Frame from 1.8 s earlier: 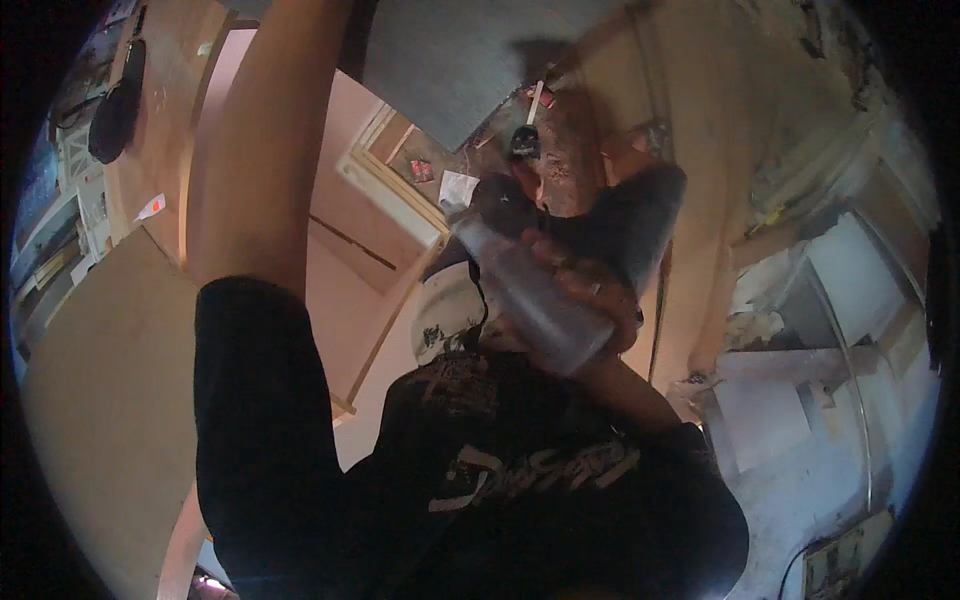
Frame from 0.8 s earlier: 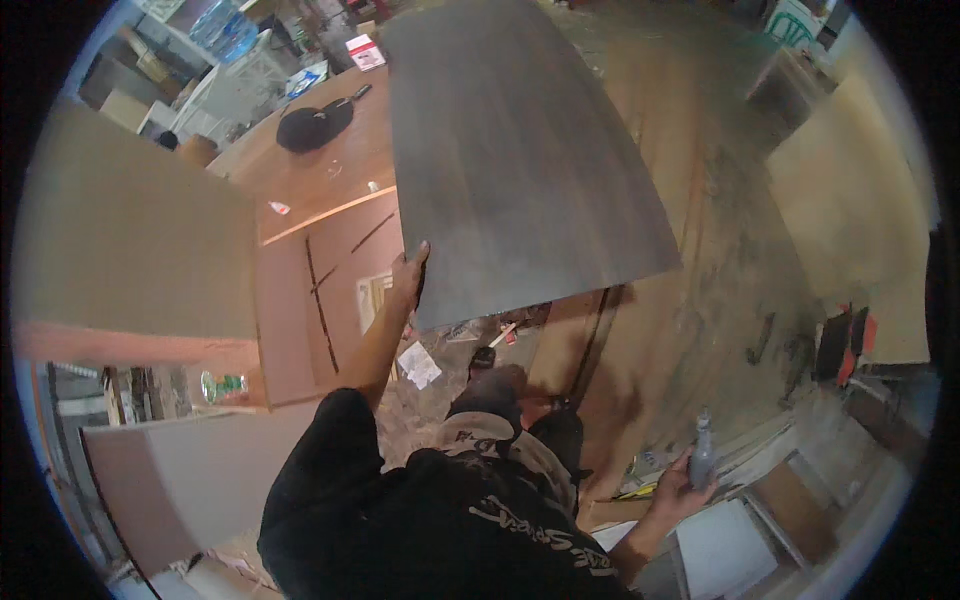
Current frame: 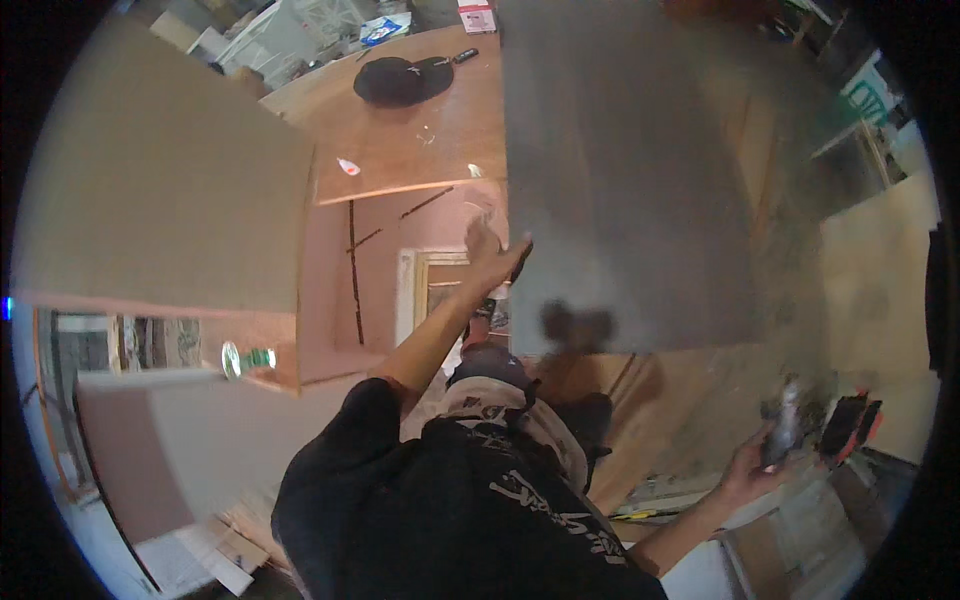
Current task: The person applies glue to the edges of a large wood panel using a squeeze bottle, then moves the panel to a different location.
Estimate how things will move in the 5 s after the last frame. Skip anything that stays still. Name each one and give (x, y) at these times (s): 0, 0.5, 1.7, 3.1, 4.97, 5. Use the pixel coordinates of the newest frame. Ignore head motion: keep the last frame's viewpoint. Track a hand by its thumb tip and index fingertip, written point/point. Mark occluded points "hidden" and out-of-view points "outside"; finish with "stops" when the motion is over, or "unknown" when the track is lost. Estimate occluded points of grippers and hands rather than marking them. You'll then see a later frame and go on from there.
large dark wood-grain panel: (622, 165) (661, 191) stops
translucent glue squeeze bottle: (783, 427) (727, 421) (677, 516) (647, 527) (679, 564) (692, 563)
black baseball cap: (401, 79) (408, 87) (327, 96) stops
small black tool: (463, 55) (483, 56) (311, 84) hidden hidden hidden
small red and white box: (477, 15) (477, 15) outside (322, 70) (354, 53) (354, 53)
left hand: (531, 233)/(489, 209) (496, 72)/(495, 56) (500, 7)/outside (328, 52)/(300, 67) (567, 305)/(555, 309) (570, 307)/(558, 309)
right hand: (789, 453)/(792, 430) (729, 446)/(738, 414) (674, 549)/(691, 525) (641, 533)/(655, 513) (668, 580)/(674, 566) (683, 579)/(688, 564)

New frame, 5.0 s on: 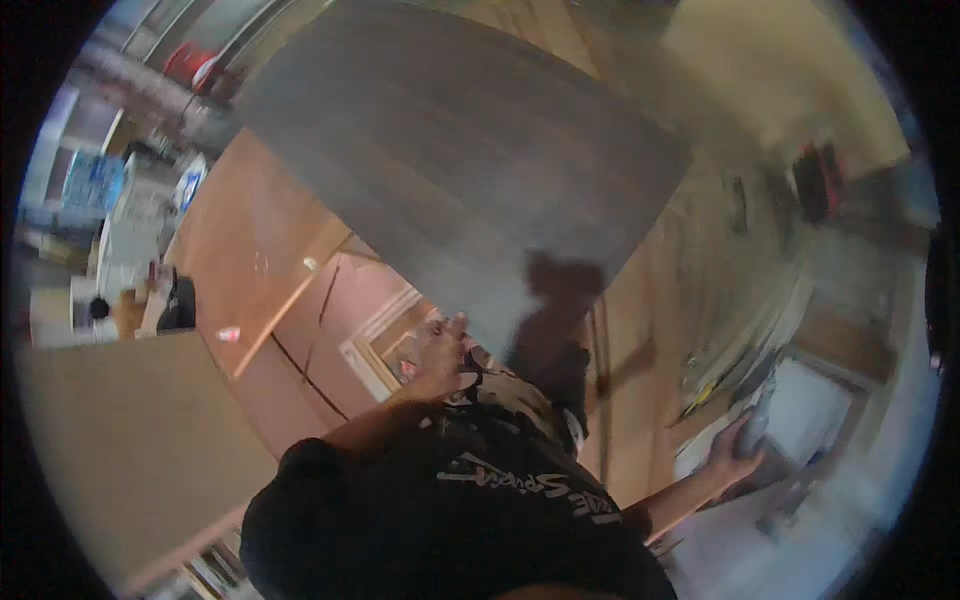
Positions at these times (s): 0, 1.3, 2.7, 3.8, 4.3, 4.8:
large dark wood-grain panel: (465, 157) (534, 202) (530, 89) (507, 30) (479, 20) (443, 15)
translucent glue squeeze bottle: (754, 420) (840, 188) (754, 26) outside outside outside
left hand: (458, 316)/(454, 323) (544, 300)/(525, 300) (629, 181)/(615, 186) (604, 44)/(597, 60) (582, 34)/(577, 43) (531, 10)/(527, 18)
right hand: (757, 439)/(753, 422) (853, 196)/(839, 185) (762, 23)/(748, 21) outside outside outside

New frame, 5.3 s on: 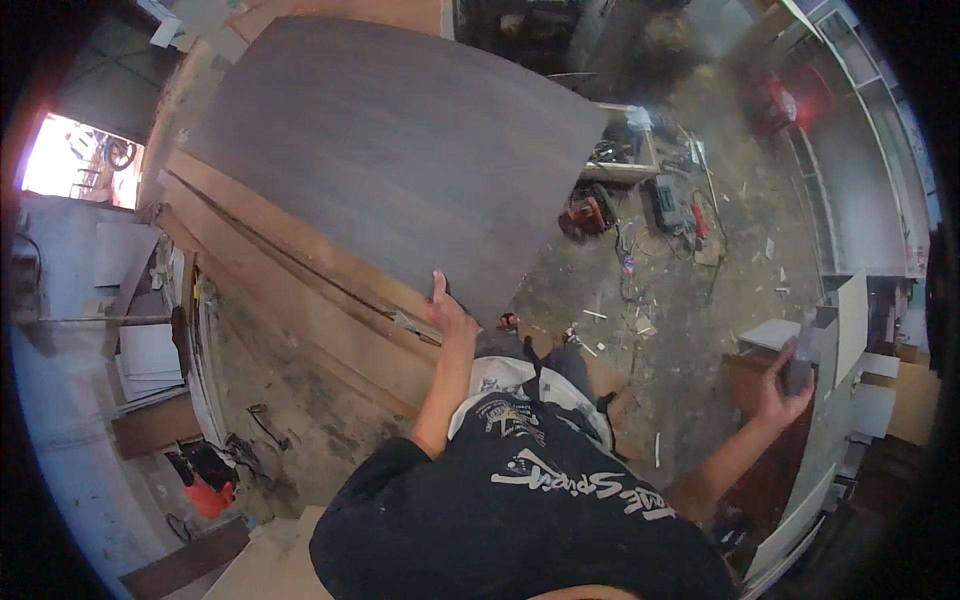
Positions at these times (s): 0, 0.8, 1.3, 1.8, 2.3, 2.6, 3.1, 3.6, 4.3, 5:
large dark wood-grain panel: (390, 157) (391, 100) (393, 82) (395, 92) (387, 105) (403, 109) (439, 89) stops
translucent glue squeeze bottle: (801, 357) (712, 104) (671, 63) (656, 79) (669, 114) (670, 114) (641, 173) (561, 180) (552, 161) (533, 163)
left hand: (436, 272)/(439, 269) (451, 160)/(455, 160) (463, 109)/(474, 125) (476, 114)/(476, 130) (465, 145)/(470, 158) (485, 147)/(486, 159) (518, 167)/(519, 179) (428, 40)/(423, 48) (435, 41)/(429, 50) (452, 47)/(442, 55)
right hand: (808, 371)/(797, 342) (730, 106)/(715, 99) (687, 60)/(674, 56) (675, 75)/(662, 73) (686, 112)/(674, 108) (688, 118)/(673, 110) (653, 172)/(658, 176) (561, 170)/(594, 202) (536, 147)/(584, 182) (515, 156)/(551, 167)

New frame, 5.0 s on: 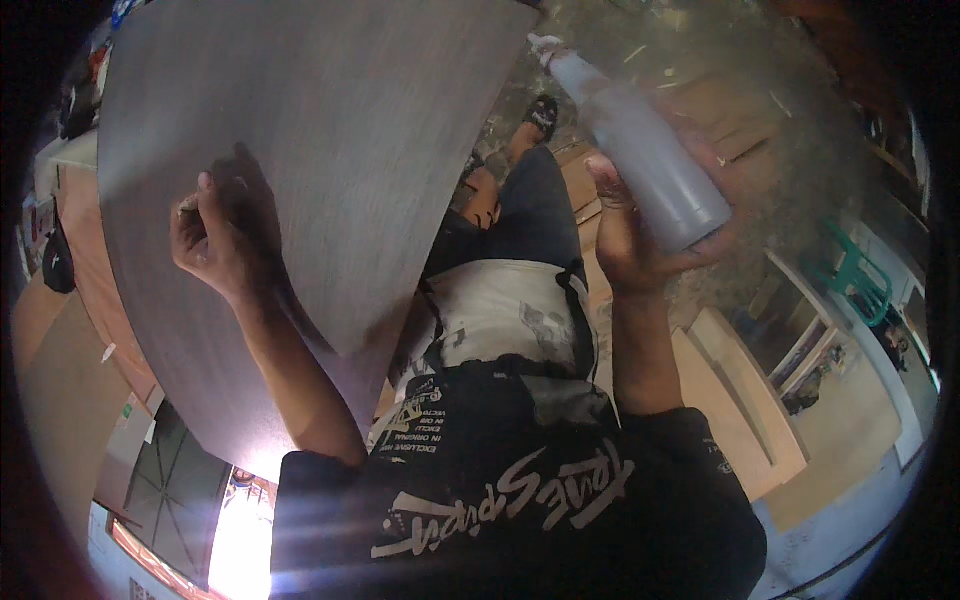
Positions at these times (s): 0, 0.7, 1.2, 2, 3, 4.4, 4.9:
translucent glue squeeze bottle: (645, 154) (581, 243) (666, 178) (660, 118) (627, 171) (493, 314) (462, 360)
left hand: (206, 177)/(222, 198) (183, 193)/(202, 208) (183, 202)/(202, 213) (183, 198)/(199, 219) (239, 333)/(209, 318) (272, 374)/(232, 357) (270, 377)/(239, 363)
right hand: (585, 162)/(693, 140) (516, 249)/(613, 236) (665, 202)/(722, 162) (667, 151)/(720, 93) (566, 167)/(667, 150) (455, 301)/(508, 301) (432, 344)/(476, 359)

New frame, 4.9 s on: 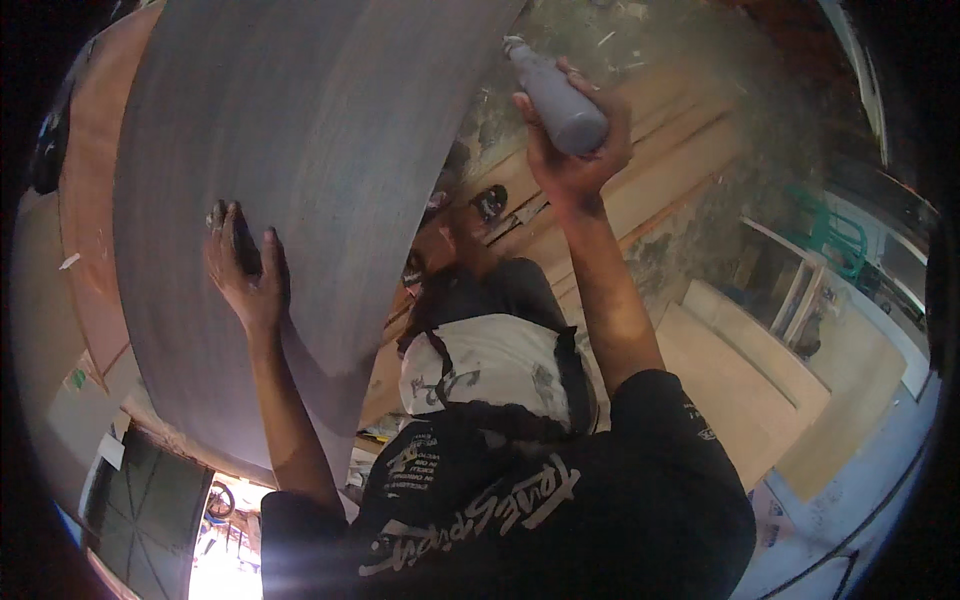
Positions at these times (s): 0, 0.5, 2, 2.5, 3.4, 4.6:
translucent glue squeeze bottle: (557, 100) (532, 169) (444, 370) (425, 409) (406, 460) (383, 489)
left hand: (269, 233)/(236, 203) (265, 344)/(241, 321) (281, 330)/(243, 306) (287, 322)/(244, 296) (288, 391)/(265, 370) (311, 397)/(296, 379)
right hand: (520, 99)/(577, 80) (498, 168)/(553, 149) (426, 366)/(456, 366) (413, 406)/(434, 408) (394, 453)/(412, 464) (377, 493)/(387, 498)

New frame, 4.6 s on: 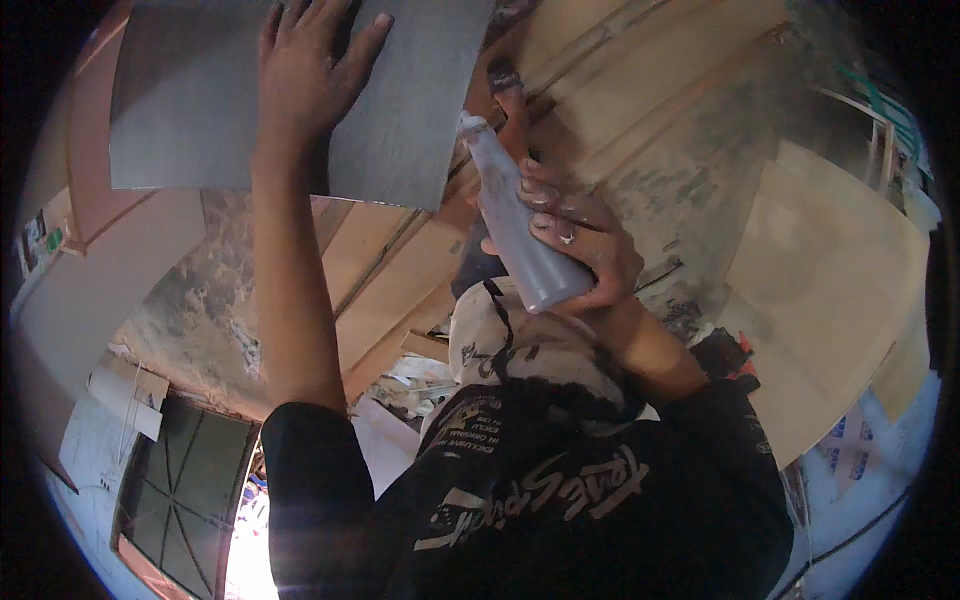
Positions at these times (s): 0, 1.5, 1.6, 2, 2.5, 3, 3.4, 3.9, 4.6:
translucent glue squeeze bottle: (522, 225) (612, 197) (619, 191) (722, 142) (708, 70) (804, 27) (836, 42) hidden hidden
left hand: (376, 21)/outside (376, 29)/outside (376, 34)/outside (355, 82)/(344, 26) (314, 91)/(296, 69) outside outside outside unknown
right hand: (499, 269)/(541, 226) (654, 197)/(638, 175) (662, 194)/(644, 175) (764, 164)/(745, 143) (744, 78)/(726, 63) (832, 43)/(820, 26) (855, 52)/(845, 43) unknown

